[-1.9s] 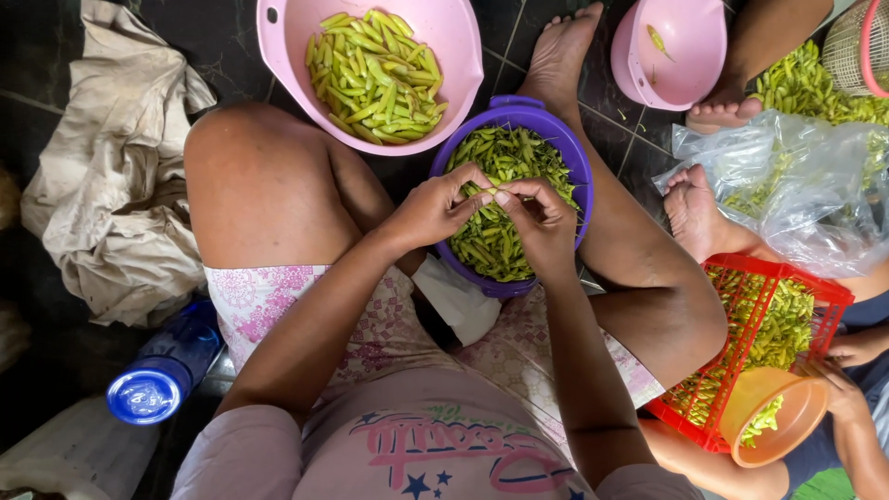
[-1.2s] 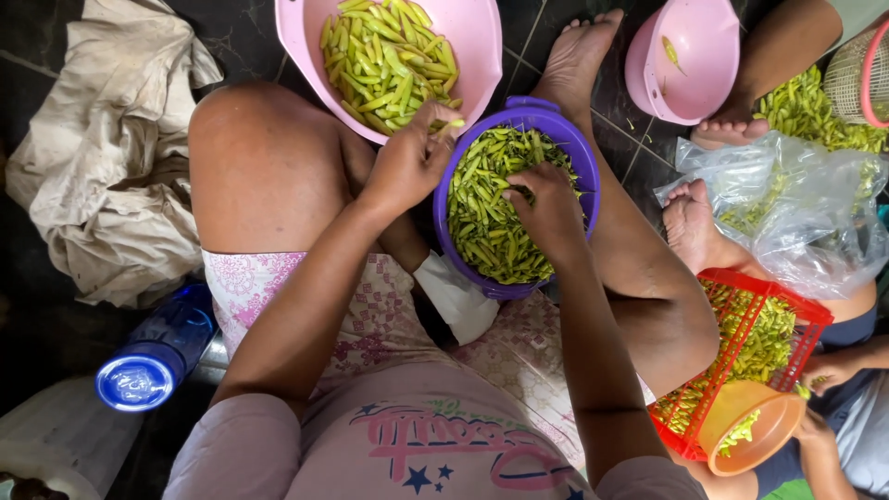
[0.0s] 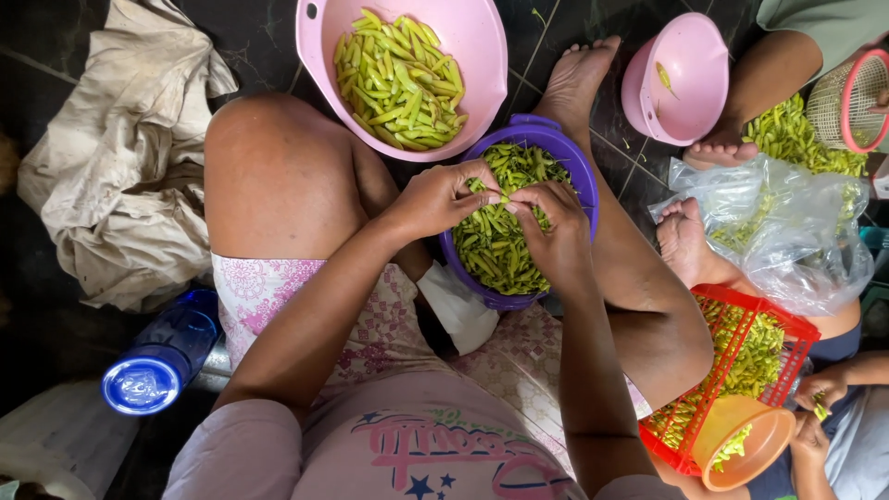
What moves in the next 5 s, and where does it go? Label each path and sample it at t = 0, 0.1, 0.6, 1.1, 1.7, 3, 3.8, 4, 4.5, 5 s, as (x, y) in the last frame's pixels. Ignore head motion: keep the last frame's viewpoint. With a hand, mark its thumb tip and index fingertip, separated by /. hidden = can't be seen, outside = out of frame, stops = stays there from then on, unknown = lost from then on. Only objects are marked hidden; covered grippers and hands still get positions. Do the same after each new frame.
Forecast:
green chili pepper: (499, 199) (500, 202) (474, 140) (451, 121) hidden hidden hidden hidden hidden hidden
green chili pepper: hidden hidden hidden hidden (533, 207) (495, 194) (474, 156) (468, 151) (469, 155) (490, 178)
left hand: (487, 197)/(492, 191) (490, 199)/(495, 194) (467, 148)/(467, 138) (446, 127)/(445, 116) (430, 127)/(425, 76) (488, 197)/(495, 187) (476, 173)/(483, 162) (462, 168)/(469, 153) (465, 168)/(467, 159) (479, 187)/(486, 177)
right hand: (513, 200)/(509, 196) (515, 203)/(511, 199) (521, 178)/(514, 163) (491, 175)/(491, 163) (547, 203)/(539, 175) (513, 191)/(511, 191) (527, 168)/(519, 148) (491, 170)/(487, 152) (476, 168)/(485, 159) (547, 203)/(539, 195)

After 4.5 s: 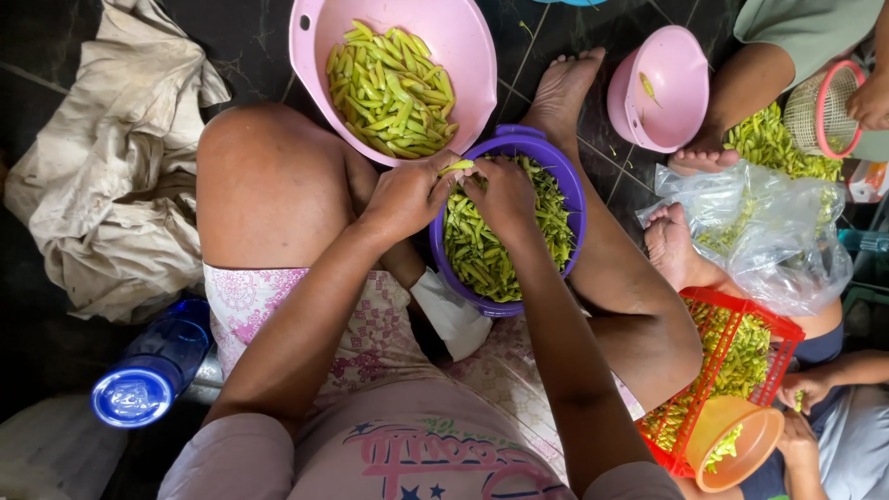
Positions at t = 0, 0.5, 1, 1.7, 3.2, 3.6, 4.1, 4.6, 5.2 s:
green chili pepper: (458, 165) (480, 187) (482, 190) hidden hidden hidden hidden hidden hidden
green chili pepper: hidden (509, 212) (489, 201) (493, 213) hidden hidden hidden hidden hidden
green chili pepper: hidden hidden hidden hidden hidden (518, 198) (473, 229) (469, 230) (463, 173)
left hand: (454, 178)/(456, 169) (469, 197)/(476, 187) (472, 203)/(479, 196) (479, 216)/(490, 203) (456, 198)/(457, 212) (460, 202)/(466, 213) (467, 214)/(474, 208) (464, 224)/(467, 238) (455, 171)/(451, 174)
right hand: (466, 178)/(474, 168) (536, 212)/(527, 204) (505, 199)/(495, 189) (511, 210)/(505, 213) (491, 183)/(491, 169) (516, 210)/(516, 198) (485, 234)/(488, 229) (503, 239)/(498, 244) (494, 178)/(496, 173)

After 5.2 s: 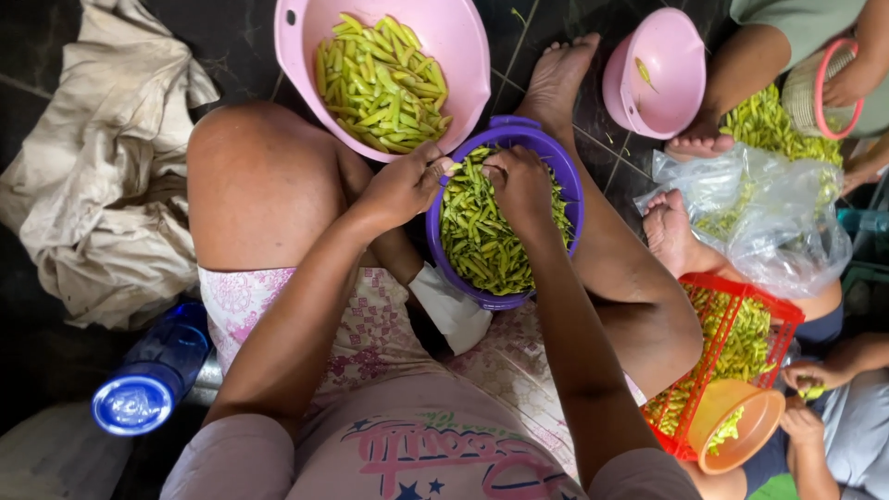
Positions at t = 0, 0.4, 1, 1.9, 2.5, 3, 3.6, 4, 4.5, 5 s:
green chili pepper: hidden (506, 179) (475, 192) (441, 152) (434, 149) hidden hidden hidden hidden hidden
green chili pepper: hidden hidden hidden hidden hidden (521, 192) (478, 209) (471, 196) (456, 187) (405, 136)
left hand: (445, 166)/(441, 169) (404, 137)/(393, 96) (472, 202)/(477, 186) (446, 166)/(442, 151) (438, 162)/(429, 151) (404, 149)/(399, 94) (458, 189)/(470, 163) (460, 201)/(470, 193) (458, 195)/(464, 188) (422, 142)/(420, 135)
right hand: (487, 171)/(489, 166) (524, 186)/(525, 187) (503, 200)/(500, 202) (511, 180)/(518, 157) (486, 194)/(494, 186) (516, 219)/(520, 188) (490, 214)/(488, 205) (495, 209)/(486, 214) (525, 208)/(513, 200) (471, 166)/(466, 149)

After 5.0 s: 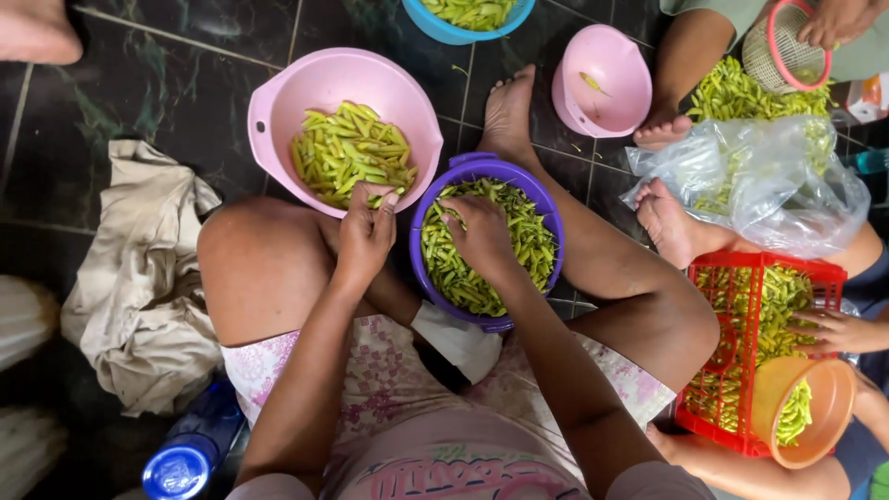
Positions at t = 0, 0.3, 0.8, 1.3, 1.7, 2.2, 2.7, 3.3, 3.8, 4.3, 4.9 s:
green chili pepper: hidden hidden (469, 225) (449, 227) (466, 245) (448, 233) (400, 195) (376, 182) hidden hidden hidden
green chili pepper: hidden hidden hidden hidden hidden hidden hidden hidden (502, 231) (485, 242) (472, 234)
left hand: (393, 202)/(391, 196) (392, 197)/(389, 192) (413, 207)/(400, 170) (446, 234)/(454, 225) (451, 248)/(466, 231) (438, 248)/(452, 235) (396, 207)/(403, 202) (373, 200)/(379, 183) (375, 203)/(366, 167) (446, 234)/(458, 230) (456, 242)/(465, 231)
right hand: (447, 211)/(440, 198) (437, 236)/(431, 224) (484, 225)/(484, 216) (471, 232)/(468, 226) (483, 247)/(478, 245) (506, 240)/(502, 227) (429, 240)/(419, 221) (497, 229)/(498, 221) (520, 228)/(517, 222) (500, 224)/(497, 222) (486, 225)/(485, 220)

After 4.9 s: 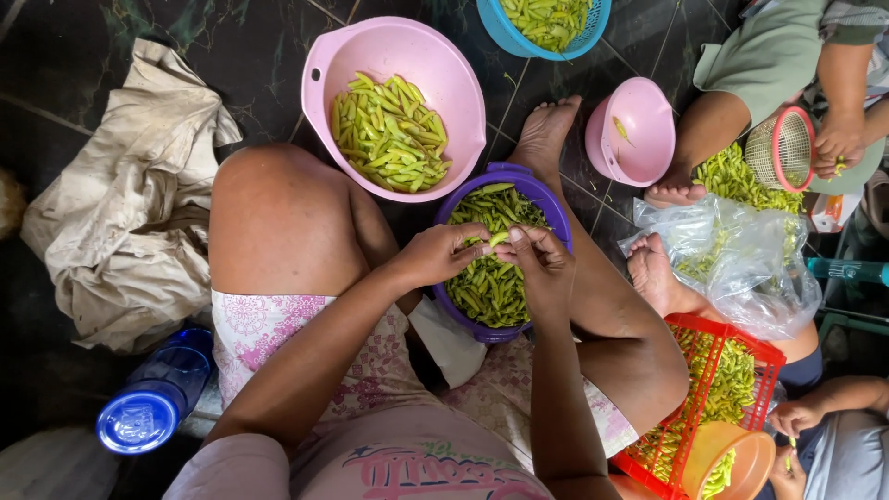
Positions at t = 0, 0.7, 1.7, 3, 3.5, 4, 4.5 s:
green chili pepper: (497, 239) (494, 257) (488, 247) (500, 251) (499, 259) (452, 183) hidden
left hand: (481, 243)/(490, 234) (484, 243)/(490, 232) (481, 238)/(489, 218) (482, 254)/(493, 226) (481, 260)/(496, 234) (447, 200)/(446, 185) (412, 160)/(391, 119)
right hand: (515, 234)/(513, 229) (505, 258)/(508, 249) (500, 247)/(497, 259) (523, 253)/(512, 245) (517, 252)/(504, 253) (492, 193)/(484, 181) (487, 198)/(484, 192)

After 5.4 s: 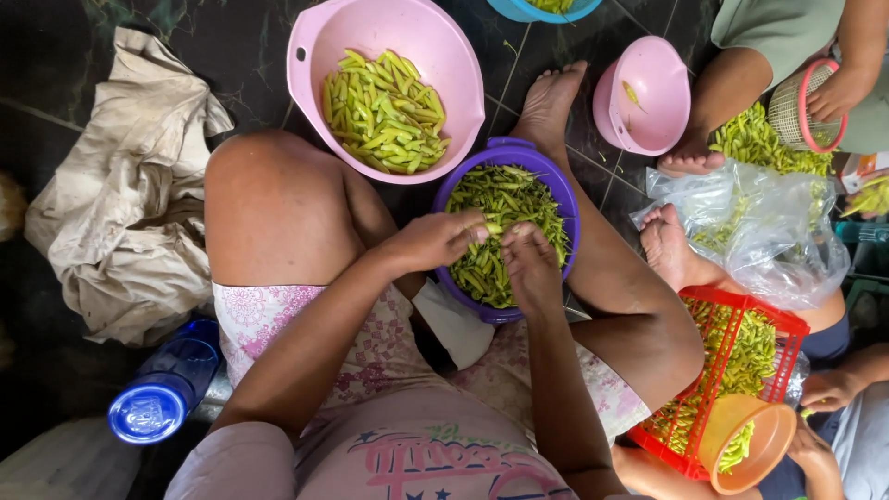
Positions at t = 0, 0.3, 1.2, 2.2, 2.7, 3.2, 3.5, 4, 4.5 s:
green chili pepper: (492, 228) (428, 156) hidden hidden hidden hidden hidden hidden hidden
green chili pepper: hidden hidden (531, 233) (473, 245) (446, 180) (389, 138) hidden hidden hidden
green chili pepper: hidden hidden hidden hidden hidden hidden (509, 220) (484, 221) (469, 244)
left hand: (476, 232)/(490, 215) (432, 167)/(429, 168) (445, 190)/(446, 138) (473, 237)/(473, 243) (450, 183)/(451, 180) (404, 138)/(406, 123) (459, 183)/(457, 150) (480, 224)/(482, 223) (469, 241)/(483, 236)
right hand: (521, 228)/(513, 237) (518, 227)/(526, 216) (531, 248)/(533, 228) (492, 253)/(486, 252) (522, 223)/(531, 195) (551, 213)/(548, 205) (528, 221)/(531, 216) (507, 219)/(503, 215) (516, 242)/(508, 258)

